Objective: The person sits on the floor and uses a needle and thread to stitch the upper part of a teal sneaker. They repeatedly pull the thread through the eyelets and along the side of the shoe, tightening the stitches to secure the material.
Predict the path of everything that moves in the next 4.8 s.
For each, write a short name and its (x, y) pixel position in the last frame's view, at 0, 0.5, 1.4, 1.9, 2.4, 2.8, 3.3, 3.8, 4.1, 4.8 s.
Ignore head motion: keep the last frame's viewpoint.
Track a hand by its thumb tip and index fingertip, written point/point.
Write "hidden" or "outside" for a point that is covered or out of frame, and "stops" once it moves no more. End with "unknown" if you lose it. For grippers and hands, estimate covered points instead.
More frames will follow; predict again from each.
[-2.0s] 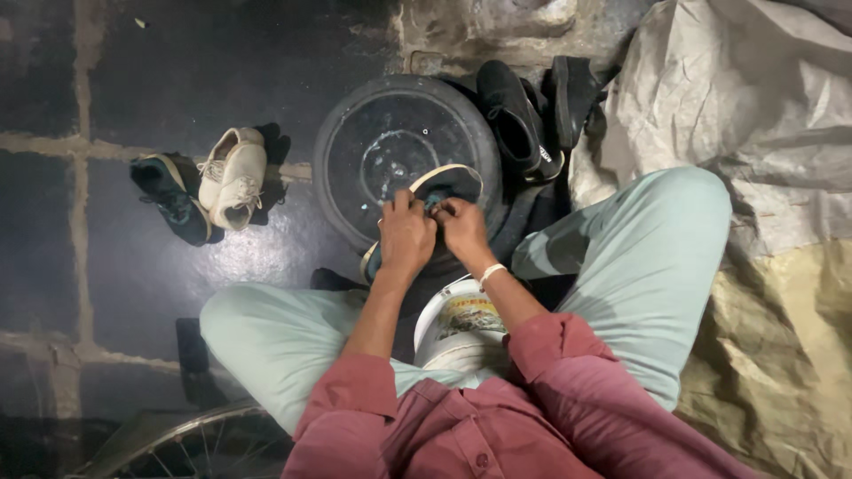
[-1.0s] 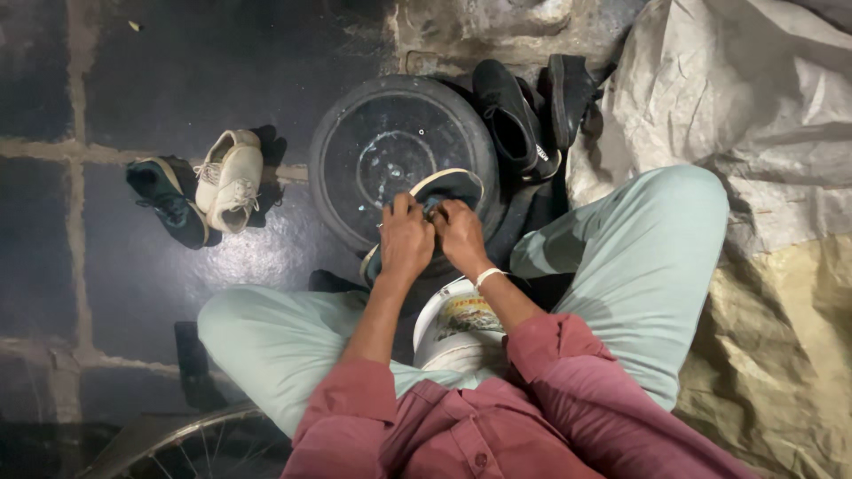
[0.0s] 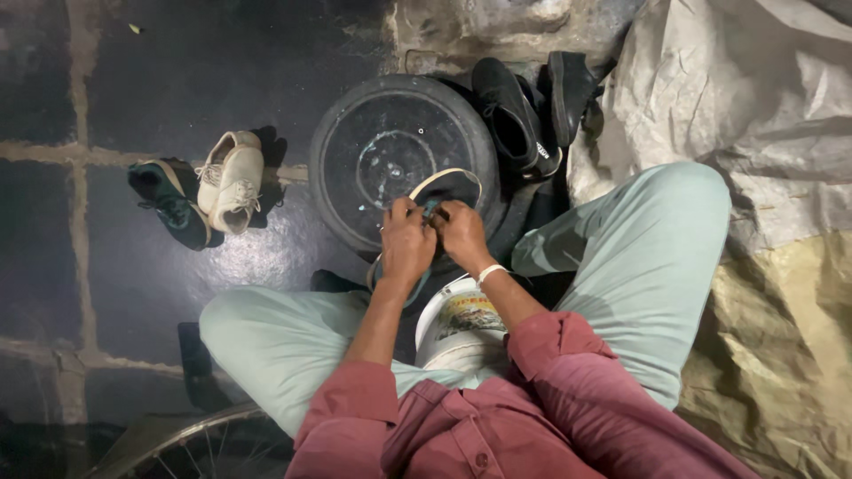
teal sneaker with white sole: (429, 224) (427, 225) (433, 238) (433, 238) (434, 239) (435, 239) (433, 240) (435, 244) (434, 244) (432, 227)
left hand: (427, 227)/(423, 213) (430, 224)/(424, 210) (423, 225)/(424, 219) (425, 224)/(425, 219) (428, 227)/(429, 220) (430, 230)/(429, 219) (424, 217)/(426, 218) (420, 218)/(426, 213) (417, 224)/(424, 209) (429, 190)/(438, 182)
right hand: (435, 216)/(437, 214) (436, 214)/(439, 212) (442, 220)/(443, 219) (440, 220)/(446, 220) (442, 222)/(445, 217) (441, 223)/(444, 218) (449, 216)/(449, 215) (451, 215)/(454, 213) (452, 218)/(454, 212) (462, 199)/(480, 159)

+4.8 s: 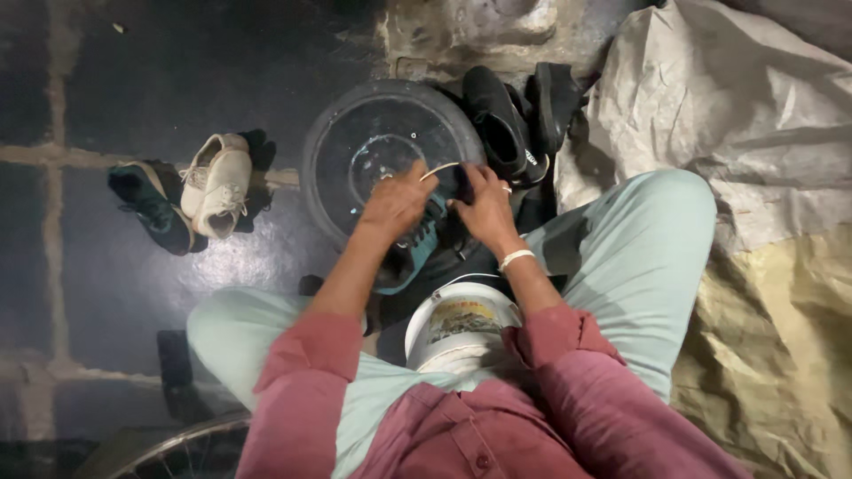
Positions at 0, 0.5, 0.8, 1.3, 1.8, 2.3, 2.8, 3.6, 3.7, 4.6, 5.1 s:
teal sneaker with white sole: (423, 229) (391, 200) (397, 202) (391, 205) (389, 209) (374, 210) (378, 200) (367, 229) (361, 231) (380, 241) (382, 221)
black shoelace: (441, 220) (436, 193) (421, 188) (422, 199) (421, 199) (479, 166) (420, 190) (413, 216) (412, 218) (423, 204) (410, 221)
left hand: (421, 193)/(429, 184) (427, 192)/(431, 167) (390, 172)/(380, 160) (393, 190)/(349, 181) (394, 203)/(370, 184) (377, 206)/(344, 182) (392, 192)/(362, 173) (376, 192)/(346, 180) (371, 190)/(339, 176) (393, 213)/(398, 205) (365, 206)/(370, 201)
right hand: (453, 202)/(471, 163) (425, 203)/(431, 175) (428, 186)/(433, 186) (444, 178)/(439, 182) (454, 172)/(445, 179) (585, 108)/(579, 113) (439, 188)/(439, 160) (431, 209)/(438, 198) (427, 214)/(442, 207) (432, 197)/(433, 199) (424, 230)/(429, 222)

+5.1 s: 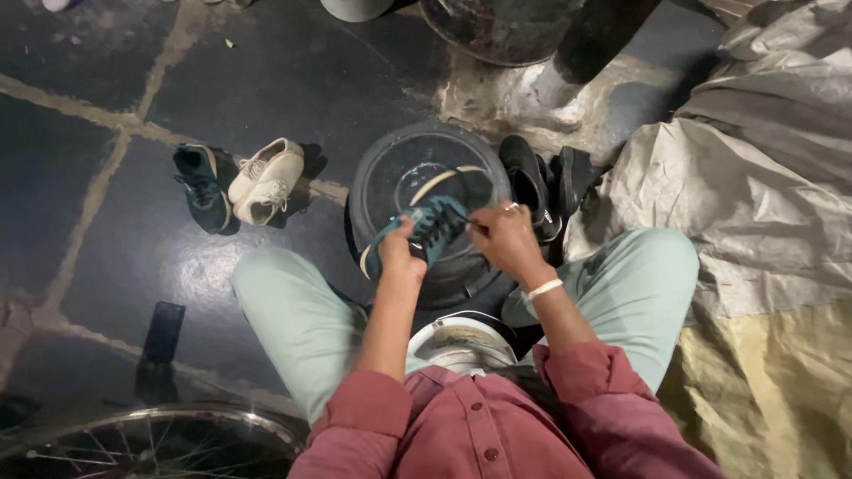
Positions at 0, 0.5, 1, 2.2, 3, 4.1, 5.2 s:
black shoelace: (459, 220) (475, 215) (473, 212) (456, 202) (460, 175) (477, 147) (457, 205)
left hand: (407, 215)/(412, 212) (413, 221)/(423, 217) (419, 224)/(419, 226) (432, 170)/(436, 158) (464, 163)/(464, 150) (466, 154)/(470, 153) (442, 198)/(438, 186)
right hand: (470, 228)/(474, 225) (503, 220)/(500, 211) (494, 216)/(494, 206) (473, 219)/(468, 222) (471, 177)/(461, 165) (506, 132)/(506, 122) (467, 217)/(476, 207)

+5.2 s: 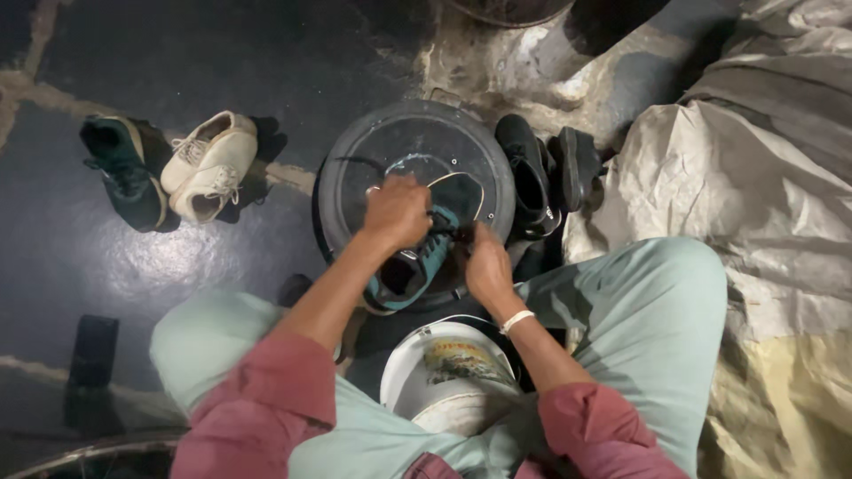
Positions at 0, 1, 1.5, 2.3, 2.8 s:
left hand: (428, 223)/(423, 207) (448, 224)/(447, 213) (450, 217)/(445, 211) (444, 218)/(438, 222) (451, 215)/(441, 222)
right hand: (457, 244)/(467, 231) (465, 213)/(466, 209) (458, 228)/(449, 215) (441, 233)/(456, 234) (446, 233)/(449, 230)

